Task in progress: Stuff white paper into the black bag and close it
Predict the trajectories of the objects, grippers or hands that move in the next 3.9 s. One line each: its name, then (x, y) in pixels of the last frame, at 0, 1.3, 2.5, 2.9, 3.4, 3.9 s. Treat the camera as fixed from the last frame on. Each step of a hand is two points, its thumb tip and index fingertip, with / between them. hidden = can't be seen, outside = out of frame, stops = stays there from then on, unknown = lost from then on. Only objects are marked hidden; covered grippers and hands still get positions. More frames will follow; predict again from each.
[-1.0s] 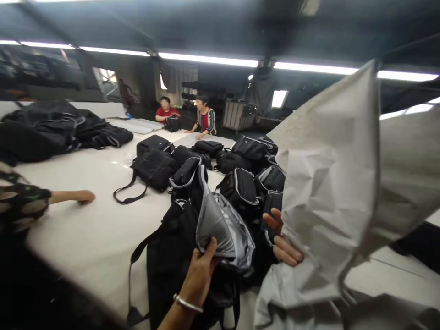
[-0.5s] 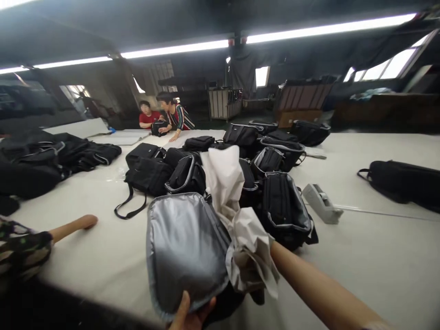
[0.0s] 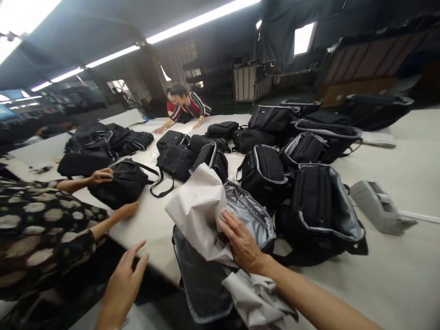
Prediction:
white packing paper: (217, 243) (238, 245) (217, 238) (217, 235) (227, 233) (232, 246)
black bag with grey lining: (227, 243) (209, 260) (206, 259) (210, 265) (209, 265) (209, 271)
left hand: (150, 255)/(148, 245) (212, 217)/(216, 210) (215, 235)/(221, 216) (215, 227)/(221, 220) (229, 219)/(229, 215) (233, 230)/(234, 221)
right hand: (234, 238)/(220, 223) (224, 222)/(219, 218) (239, 208)/(237, 208) (236, 228)/(239, 223) (248, 249)/(243, 236) (239, 244)/(239, 240)

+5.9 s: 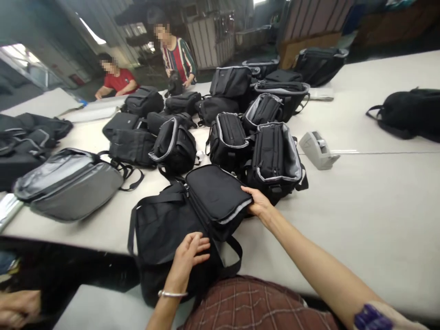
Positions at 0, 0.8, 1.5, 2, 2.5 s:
black bag with grey lining: (189, 225) (203, 242) (212, 237) (210, 238) (214, 236)
left hand: (199, 232)/(202, 235) (195, 203)/(194, 198) (223, 198)/(221, 202) (218, 225)/(205, 210) (218, 222)/(217, 219)
right hand: (238, 188)/(237, 189) (249, 255)/(244, 253) (288, 273)/(277, 257) (242, 218)/(225, 195) (237, 212)/(228, 198)

